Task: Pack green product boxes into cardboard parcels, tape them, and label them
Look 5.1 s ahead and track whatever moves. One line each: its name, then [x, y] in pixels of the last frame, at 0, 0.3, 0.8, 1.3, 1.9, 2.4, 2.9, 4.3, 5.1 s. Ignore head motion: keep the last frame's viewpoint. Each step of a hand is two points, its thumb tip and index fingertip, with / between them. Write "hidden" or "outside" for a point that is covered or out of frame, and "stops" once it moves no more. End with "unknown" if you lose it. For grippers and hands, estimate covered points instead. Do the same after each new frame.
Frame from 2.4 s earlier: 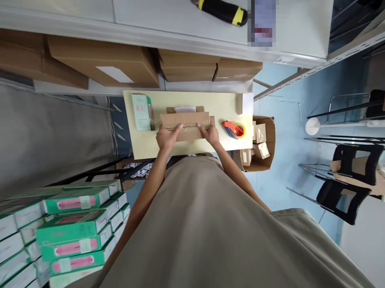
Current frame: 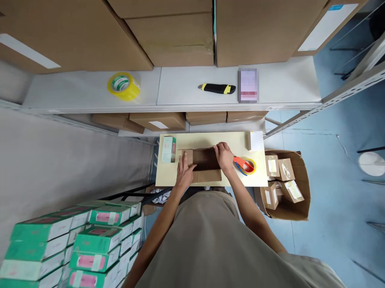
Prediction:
brown cardboard parcel box: [203, 164] [203, 162] [178, 193] outside outside outside outside outside outside
left hand: [193, 172]/[198, 165] [193, 170]/[194, 163] [156, 204]/[152, 191] outside outside outside outside unknown
right hand: [215, 145]/[214, 147] [214, 144]/[217, 147] [184, 172]/[197, 168] outside outside outside outside outside outside

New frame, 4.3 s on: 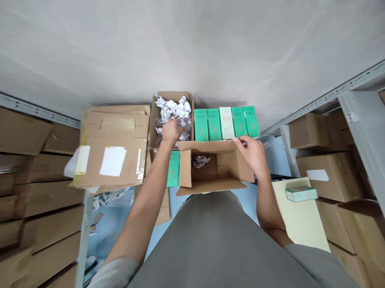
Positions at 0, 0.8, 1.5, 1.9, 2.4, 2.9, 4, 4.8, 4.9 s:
brown cardboard parcel box: [212, 167] [213, 167] [213, 168] [220, 170] [211, 166] [212, 164] [209, 178] [360, 265] [366, 272]
crumpled white paper wad: [200, 161] [200, 161] [200, 161] [200, 161] [200, 161] [200, 161] [200, 161] [305, 220] [313, 229]
crumpled white paper ball: hidden hidden [171, 123] [206, 151] [224, 169] [224, 169] [224, 169] [301, 234] [308, 243]
crumpled white paper wad: hidden hidden hidden hidden hidden [173, 116] [209, 181] [325, 245] [332, 253]
right hand: [232, 137]/[234, 146] [232, 136]/[233, 145] [231, 136]/[232, 144] [231, 135]/[232, 144] [231, 136]/[232, 144] [229, 135]/[230, 143] [250, 179]/[251, 184] [355, 281]/[339, 278] outside/[343, 286]

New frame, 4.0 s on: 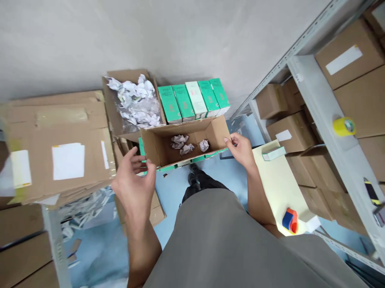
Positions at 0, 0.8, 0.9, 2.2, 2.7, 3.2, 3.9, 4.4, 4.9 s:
brown cardboard parcel box: [185, 144] [316, 183] [320, 189] [327, 196] [327, 196] [327, 196] [327, 196] [329, 194] [338, 194]
pale green product box: [273, 153] [273, 153] [273, 153] [282, 151] [305, 186] [296, 186] [287, 184] [297, 185] [304, 186]
crumpled white paper wad: [179, 142] [278, 170] [285, 176] [297, 182] hidden hidden hidden hidden hidden
crumpled white paper ball: [204, 146] [278, 182] [284, 188] [298, 193] hidden hidden hidden hidden hidden
crumpled white paper wad: [187, 149] [294, 180] [299, 186] [295, 188] hidden hidden hidden hidden hidden
left hand: [147, 161]/[138, 146] [283, 166]/[283, 160] [287, 168]/[288, 164] [277, 156]/[275, 151] [301, 182]/[308, 176] [289, 177]/[297, 177] [279, 176]/[286, 177] [290, 169]/[293, 167] [289, 170]/[287, 172]
right hand: [225, 139]/[228, 145] [315, 198]/[306, 202] [320, 203]/[310, 207] [314, 209]/[304, 211] [302, 198]/[304, 193] [295, 198]/[301, 192] [289, 197]/[292, 189] [303, 203]/[305, 202] [315, 202]/[308, 207]

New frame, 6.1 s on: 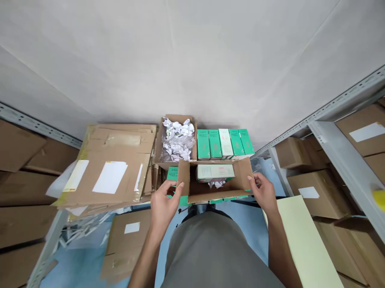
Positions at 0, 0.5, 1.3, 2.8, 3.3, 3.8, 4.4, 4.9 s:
brown cardboard parcel box: [215, 179] [214, 172] [227, 167] [229, 167] [245, 165] [236, 168] [303, 205] outside
pale green product box: [215, 171] [214, 169] [221, 166] [223, 165] [239, 164] [233, 166] [295, 202] outside
crumpled white paper wad: hidden [177, 137] [193, 142] [201, 182] [203, 182] [205, 183] [246, 202] [307, 244]
crumpled white paper wad: hidden hidden hidden [177, 127] [225, 170] [220, 182] [260, 213] hidden
left hand: [182, 184]/[179, 190] [184, 138]/[178, 129] [199, 148]/[194, 133] [180, 133]/[176, 124] [229, 176]/[230, 164] [187, 182]/[178, 182] [242, 193]/[236, 194] [307, 230]/[297, 226]
right hand: [248, 176]/[249, 182] [246, 175]/[247, 178] [249, 172]/[246, 175] [248, 174]/[247, 177] [248, 173]/[248, 176] [249, 175]/[250, 180] [302, 235]/[298, 244] outside

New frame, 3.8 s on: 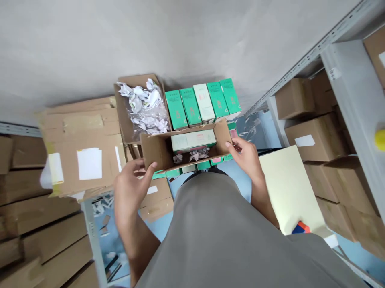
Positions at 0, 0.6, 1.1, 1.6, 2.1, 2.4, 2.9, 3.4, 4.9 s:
brown cardboard parcel box: [188, 148] [248, 172] [311, 201] [308, 199] [312, 200] [307, 198] [308, 200] [303, 198] [307, 200]
pale green product box: [193, 141] [275, 177] [357, 221] [342, 215] [344, 216] [344, 216] [344, 216] [344, 216] hidden
crumpled white paper wad: [178, 158] [224, 170] [287, 191] [294, 192] hidden hidden hidden hidden hidden
crumpled white paper wad: [194, 156] [238, 179] hidden hidden hidden hidden hidden hidden hidden
left hand: [155, 163]/[148, 163] [217, 164]/[212, 165] [288, 182]/[280, 179] [295, 180]/[288, 177] [299, 194]/[297, 191] [288, 197]/[288, 187] [292, 195]/[295, 180] [289, 191]/[296, 172] [301, 188]/[300, 182]
right hand: [227, 143]/[228, 147] [278, 191]/[274, 197] [324, 223]/[313, 223] [309, 218]/[306, 218] [324, 208]/[320, 207] [324, 206]/[320, 207] [321, 213]/[318, 211] [311, 205]/[306, 205] [296, 231]/[299, 233]

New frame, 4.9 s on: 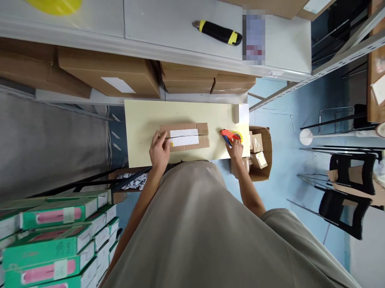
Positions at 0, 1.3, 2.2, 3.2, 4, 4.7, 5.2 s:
brown cardboard parcel box: [185, 137] [172, 139] [171, 140] [173, 139] [187, 137] stops
orange and blue tape dispenser: [232, 138] [184, 135] [181, 138] [180, 139] [235, 129] [225, 135] [226, 135]
left hand: [170, 138]/[167, 130] [165, 132]/[175, 139] [158, 136]/[159, 140] [167, 139]/[165, 139] [167, 140]/[165, 140] [163, 142]/[160, 141] [161, 141]/[160, 138]
right hand: [227, 143]/[231, 140] [186, 142]/[194, 139] [180, 144]/[194, 144] [176, 146]/[191, 145] [232, 136]/[241, 134] [220, 142]/[227, 138] [221, 141]/[224, 139]

